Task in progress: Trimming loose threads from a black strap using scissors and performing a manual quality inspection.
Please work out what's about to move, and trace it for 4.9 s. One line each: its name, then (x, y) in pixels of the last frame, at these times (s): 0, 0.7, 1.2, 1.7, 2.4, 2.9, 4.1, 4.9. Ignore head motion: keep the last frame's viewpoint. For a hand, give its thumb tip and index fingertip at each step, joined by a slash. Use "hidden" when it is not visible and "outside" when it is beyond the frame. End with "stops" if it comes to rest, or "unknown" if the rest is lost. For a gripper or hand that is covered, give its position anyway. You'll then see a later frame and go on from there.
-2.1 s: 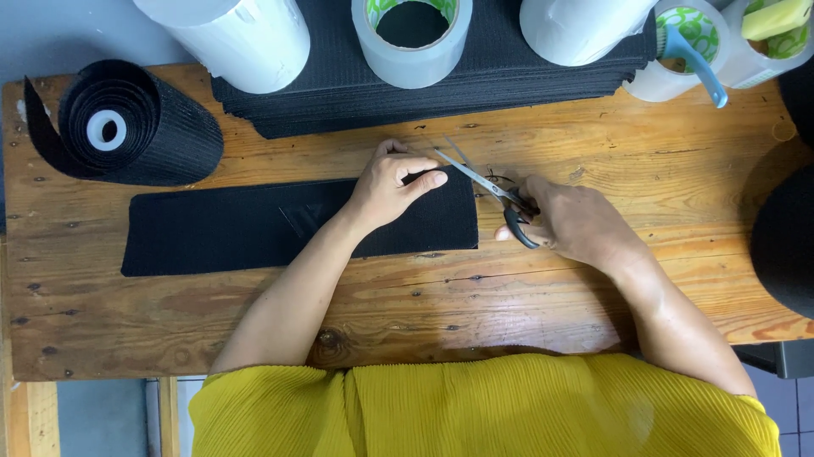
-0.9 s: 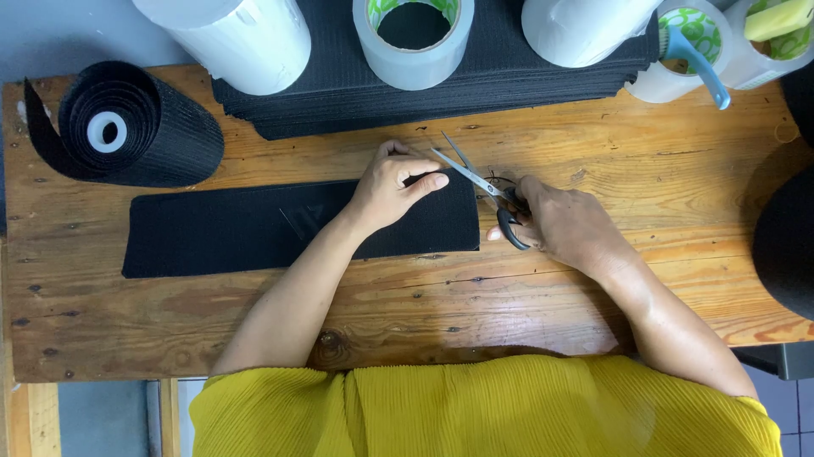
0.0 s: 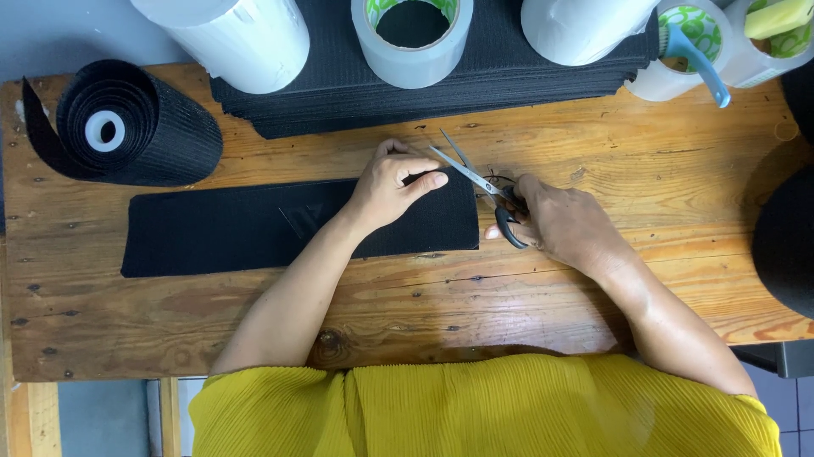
black-handled scissors: (488, 187) (488, 187) (506, 178) (493, 190) stops

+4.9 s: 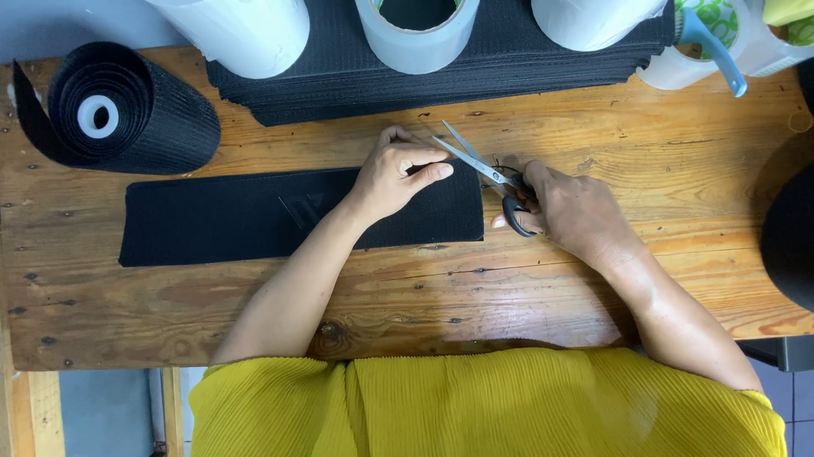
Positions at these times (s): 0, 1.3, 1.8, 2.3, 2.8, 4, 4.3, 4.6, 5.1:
black-handled scissors: (496, 176) (497, 178) (499, 179) (519, 158) (520, 162) (507, 181) stops
right hand: (516, 218)/(536, 192) (515, 218)/(538, 193) (513, 216)/(534, 193) (532, 200)/(548, 181) (518, 203)/(539, 185) (519, 223)/(529, 178) (518, 213)/(535, 196) (519, 217)/(533, 193) (529, 213)/(543, 193)

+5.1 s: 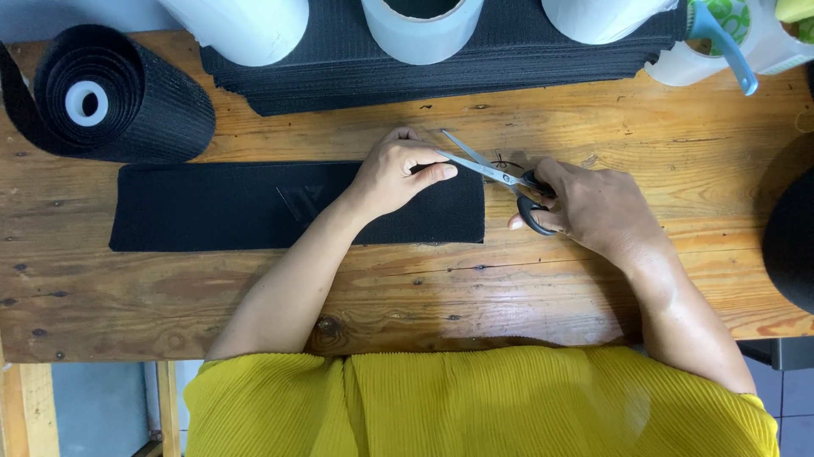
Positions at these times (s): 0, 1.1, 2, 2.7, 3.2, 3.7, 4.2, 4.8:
black-handled scissors: (506, 178) (503, 175) (524, 146) (546, 156) (544, 164) stops
left hand: (454, 170)/(451, 169) (452, 169)/(455, 161) (452, 168)/(453, 160) (450, 158)/(451, 147) (446, 144)/(451, 132) (449, 148)/(455, 141) stops
right hand: (531, 210)/(546, 190) (521, 203)/(531, 187) (543, 187)/(559, 168) (560, 195)/(588, 145) (567, 171)/(570, 134) (488, 204)/(482, 201) (482, 210)/(478, 204) (475, 210)/(478, 214)

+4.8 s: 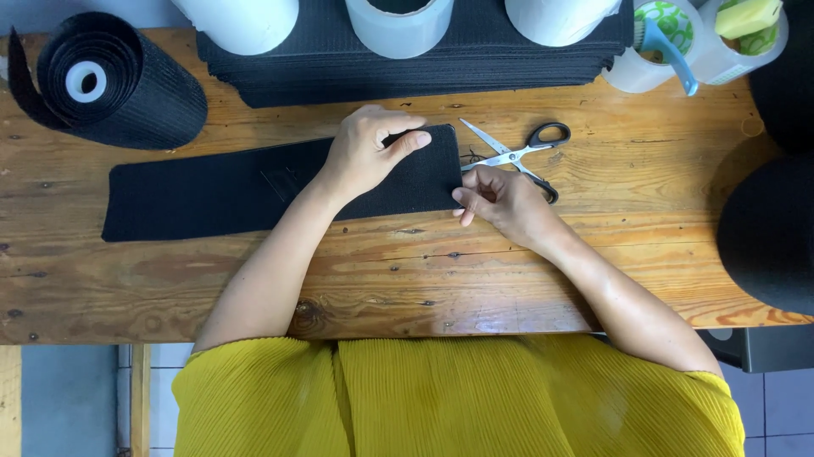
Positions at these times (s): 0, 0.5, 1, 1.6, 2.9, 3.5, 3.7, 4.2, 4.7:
black fabric strap: (282, 184) (285, 184) (283, 182) (287, 201) (279, 202) (270, 203) (265, 203) (252, 203) (247, 204)
left hand: (427, 134)/(429, 128) (428, 134)/(427, 134) (427, 132)/(422, 134) (428, 130)/(424, 128) (420, 133)/(400, 139) (406, 123)/(391, 127) (404, 112)/(397, 116) (383, 100)/(380, 96) (376, 97)/(373, 93)
right hand: (449, 197)/(453, 203) (449, 199)/(455, 204) (452, 196)/(458, 202) (460, 192)/(462, 196) (510, 139)/(507, 133) (522, 190)/(542, 150) (532, 175)/(541, 134) (538, 173)/(533, 130) (550, 165)/(554, 146)

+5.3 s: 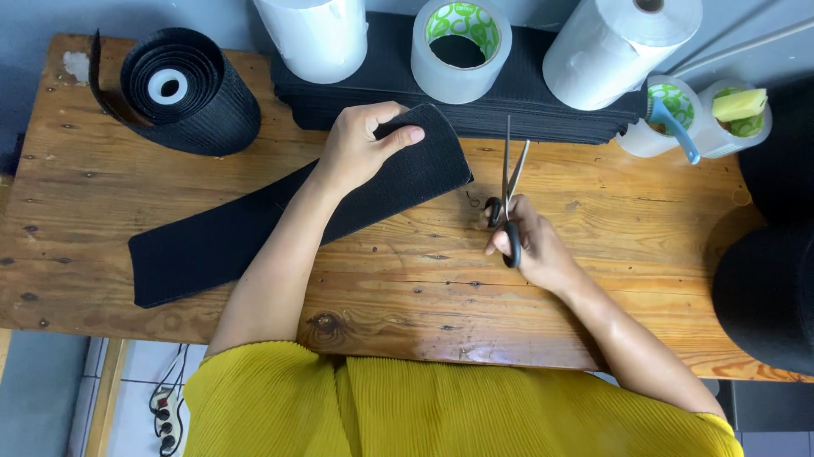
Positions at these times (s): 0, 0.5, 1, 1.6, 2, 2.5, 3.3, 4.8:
black fabric strap: (298, 209) (297, 208) (302, 209) (312, 199) (311, 202) (314, 208) (294, 199) (313, 210)
black-handled scissors: (505, 201) (480, 205) (478, 205) (523, 180) (502, 192) (511, 185) (500, 171) (474, 182)
left hand: (426, 125)/(420, 122) (416, 119)/(412, 115) (422, 118)/(418, 114) (438, 112)/(432, 110) (441, 129)/(435, 132) (445, 135)/(440, 131) (424, 122)/(417, 116) (415, 100)/(405, 98)
right hand: (489, 234)/(491, 217) (465, 244)/(480, 231) (464, 240)/(485, 228) (474, 190)/(496, 161) (454, 196)/(476, 176) (459, 193)/(491, 170) (467, 204)/(484, 185) (454, 211)/(469, 204)

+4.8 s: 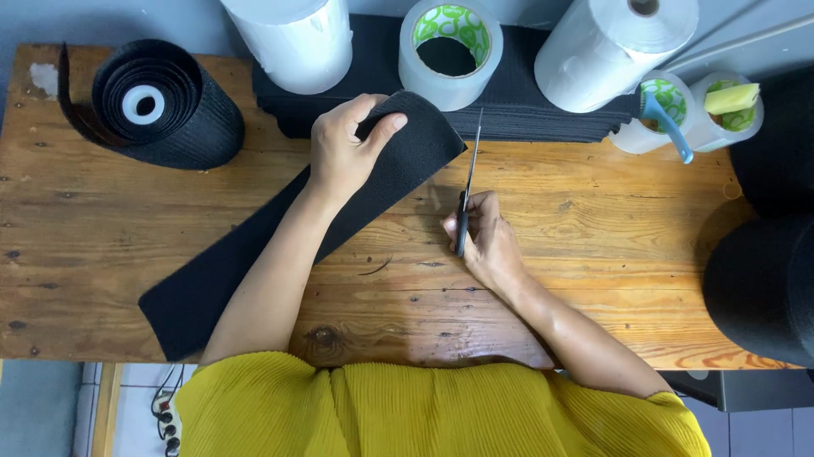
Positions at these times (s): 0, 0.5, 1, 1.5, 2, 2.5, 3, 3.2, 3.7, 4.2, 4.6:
black fabric strap: (305, 228) (354, 250) (365, 241) stops
black-handled scissors: (468, 188) (485, 180) (469, 180) (464, 174) (467, 169) stops
left hand: (405, 112)/(395, 109) (395, 122)/(385, 134) (393, 129)/(383, 140) (395, 133)/(385, 146) stops
right hand: (448, 220)/(463, 210) (461, 212)/(477, 202) (447, 216)/(469, 206) (448, 210)/(474, 200) (450, 205)/(477, 196) (451, 205)/(476, 198) (451, 208)/(478, 200) (452, 208)/(478, 200) (457, 207)/(483, 199) stops

